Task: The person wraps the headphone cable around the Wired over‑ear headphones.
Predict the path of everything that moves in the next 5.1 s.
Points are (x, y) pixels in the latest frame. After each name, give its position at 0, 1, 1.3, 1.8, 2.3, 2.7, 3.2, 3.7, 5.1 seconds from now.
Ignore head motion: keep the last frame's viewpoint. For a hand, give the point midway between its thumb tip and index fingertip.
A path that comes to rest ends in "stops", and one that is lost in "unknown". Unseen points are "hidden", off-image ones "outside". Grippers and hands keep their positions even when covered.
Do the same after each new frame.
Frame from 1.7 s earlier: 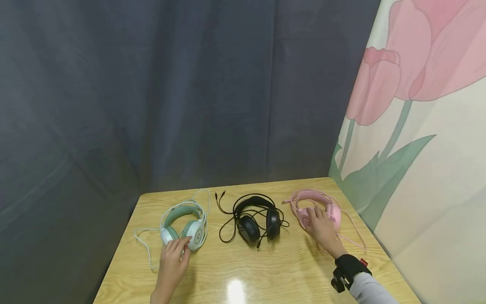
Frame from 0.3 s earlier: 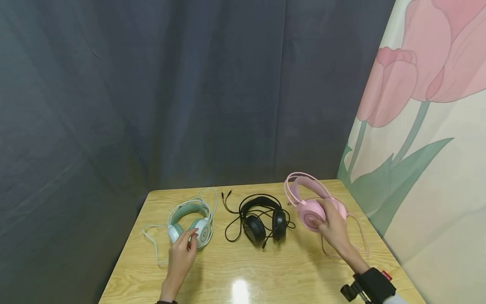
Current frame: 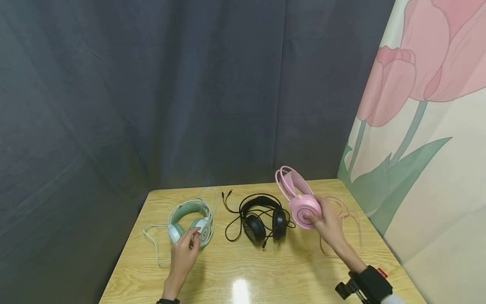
pink wired over-ear headphones: (300, 199) (260, 219) (252, 224) (248, 232) (245, 232) (244, 234) (244, 234) (238, 231) (242, 237)
left hand: (203, 233) (218, 212) (219, 210) (221, 213) (223, 216) (223, 222) (221, 219) (213, 218) (219, 222)
right hand: (314, 206) (273, 242) (272, 248) (276, 254) (272, 253) (269, 255) (267, 257) (293, 237) (272, 254)

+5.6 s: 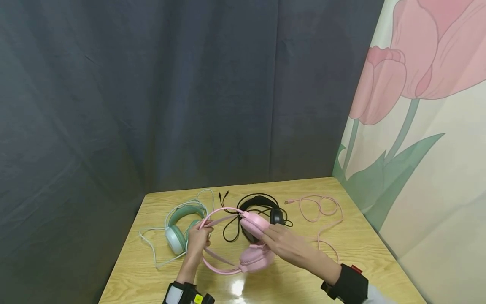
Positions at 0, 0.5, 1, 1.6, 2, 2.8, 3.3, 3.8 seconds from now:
pink wired over-ear headphones: (241, 239) (248, 248) (250, 251) stops
left hand: (220, 227) (228, 232) (232, 234) (232, 234) (234, 231) (226, 234) (228, 234) (225, 231)
right hand: (270, 243) (261, 235) (262, 237) (262, 229) (263, 228) (273, 216) stops

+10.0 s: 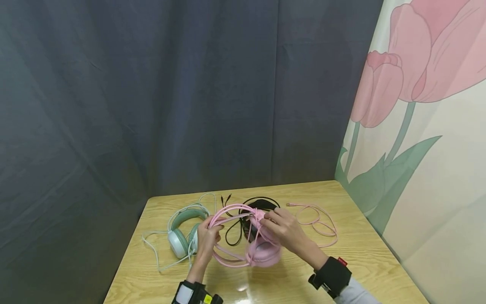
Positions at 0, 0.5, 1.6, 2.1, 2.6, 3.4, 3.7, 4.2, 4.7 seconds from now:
pink wired over-ear headphones: (247, 236) (251, 244) (248, 249) (244, 251) (246, 252) (244, 246) (243, 241) (238, 227) (236, 220)
left hand: (229, 223) (232, 228) (224, 231) (219, 232) (220, 233) (216, 229) (213, 227) (207, 221) (205, 223)
right hand: (267, 223) (271, 222) (287, 217) (300, 205) (301, 203) (294, 209) (291, 214) (285, 219) (281, 230)

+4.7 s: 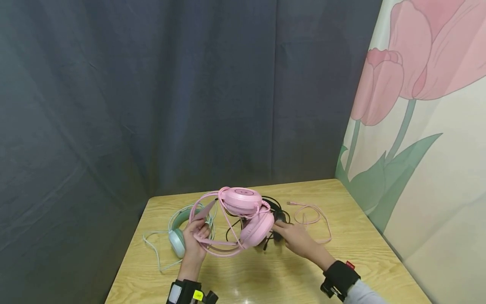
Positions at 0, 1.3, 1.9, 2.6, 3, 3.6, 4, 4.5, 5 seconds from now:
pink wired over-ear headphones: (237, 220) (229, 215) (226, 218) (228, 221) (238, 228) (242, 233) (245, 238) (251, 246) (253, 253)
left hand: (206, 223) (203, 219) (199, 221) (203, 222) (213, 225) (220, 227) (226, 229) (232, 232) (234, 235)
right hand: (282, 229) (261, 246) (266, 243) (271, 235) (268, 237) (266, 234) (268, 231) (271, 230) (272, 229)

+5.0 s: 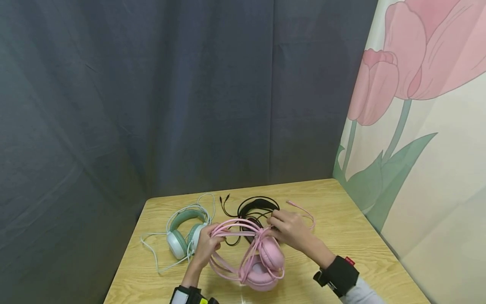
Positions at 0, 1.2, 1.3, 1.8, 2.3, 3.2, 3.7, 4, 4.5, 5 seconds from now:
pink wired over-ear headphones: (251, 253) (240, 248) (239, 248) (239, 247) (239, 248) (240, 242) (236, 232) (231, 225) (229, 221) (225, 216)
left hand: (232, 235) (214, 233) (212, 232) (212, 232) (211, 233) (208, 230) (204, 227) stops
right hand: (271, 229) (287, 215) (290, 215) (291, 213) (292, 213) (289, 220) (286, 224) (285, 227) (286, 231) (276, 242)

